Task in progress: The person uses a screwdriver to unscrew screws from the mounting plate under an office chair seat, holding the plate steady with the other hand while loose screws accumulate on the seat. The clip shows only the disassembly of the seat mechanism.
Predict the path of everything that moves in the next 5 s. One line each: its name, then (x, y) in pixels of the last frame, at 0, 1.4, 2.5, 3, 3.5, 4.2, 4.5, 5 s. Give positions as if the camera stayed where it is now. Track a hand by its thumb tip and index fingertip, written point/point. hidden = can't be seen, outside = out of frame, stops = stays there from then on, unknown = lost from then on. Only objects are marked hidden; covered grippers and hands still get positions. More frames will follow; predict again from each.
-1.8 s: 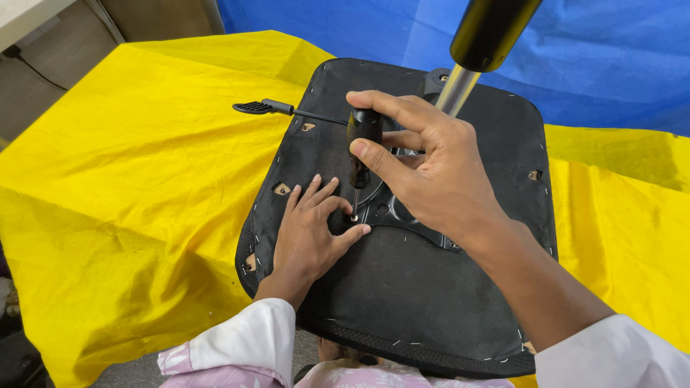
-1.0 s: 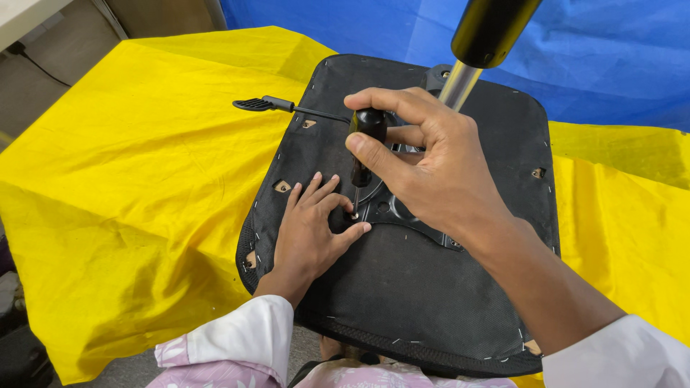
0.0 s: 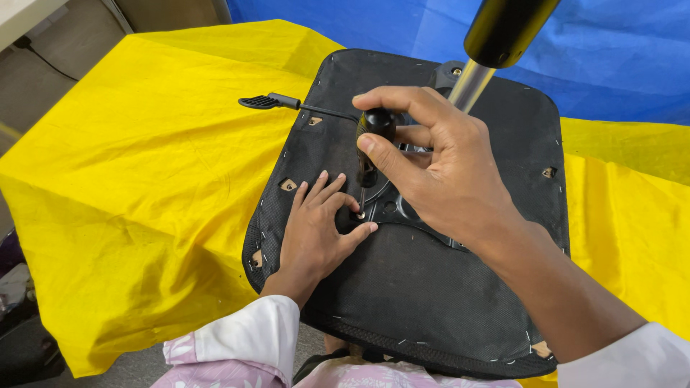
black and yellow screwdriver: (372, 153) (367, 154) (367, 157) (370, 150) (365, 147) (364, 149) (362, 148) (357, 149)
left hand: (373, 229)/(354, 214) (371, 228)/(352, 213) (372, 229)/(353, 213) (371, 229)/(353, 214) (372, 230)/(352, 214) (358, 223)/(350, 213) stops
right hand: (362, 143)/(361, 108) (356, 146)/(352, 114) (355, 147)/(352, 116) (374, 138)/(360, 102) (352, 153)/(354, 95) (356, 149)/(353, 102) (358, 147)/(352, 105) (353, 145)/(346, 104)

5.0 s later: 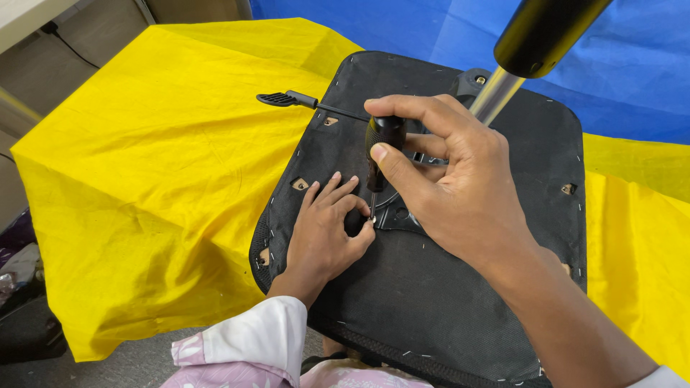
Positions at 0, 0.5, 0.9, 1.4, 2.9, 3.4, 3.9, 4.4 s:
right hand: (378, 151)/(374, 109) (374, 149)/(368, 114) (368, 162)/(371, 126) (387, 154)/(385, 118) (370, 148)/(374, 109) (374, 141)/(369, 102) (375, 135)/(370, 98) (373, 145)/(369, 111)

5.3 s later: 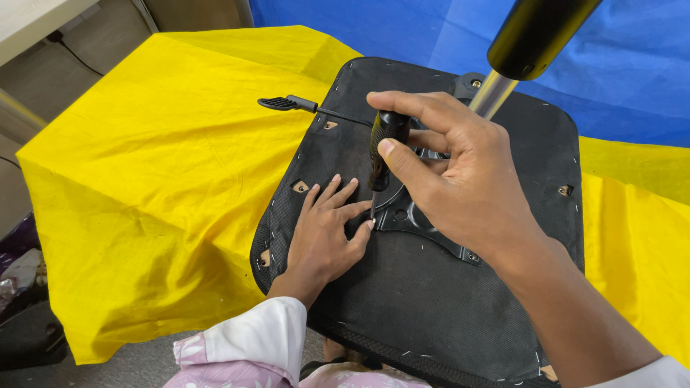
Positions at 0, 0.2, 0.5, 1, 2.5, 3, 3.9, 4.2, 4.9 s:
right hand: (386, 145)/(374, 102) (374, 150)/(370, 115) (375, 149)/(361, 110) (382, 146)/(372, 104) (379, 156)/(371, 115) (385, 144)/(372, 103) (378, 153)/(377, 110) (383, 149)/(377, 105) (365, 150)/(365, 114)

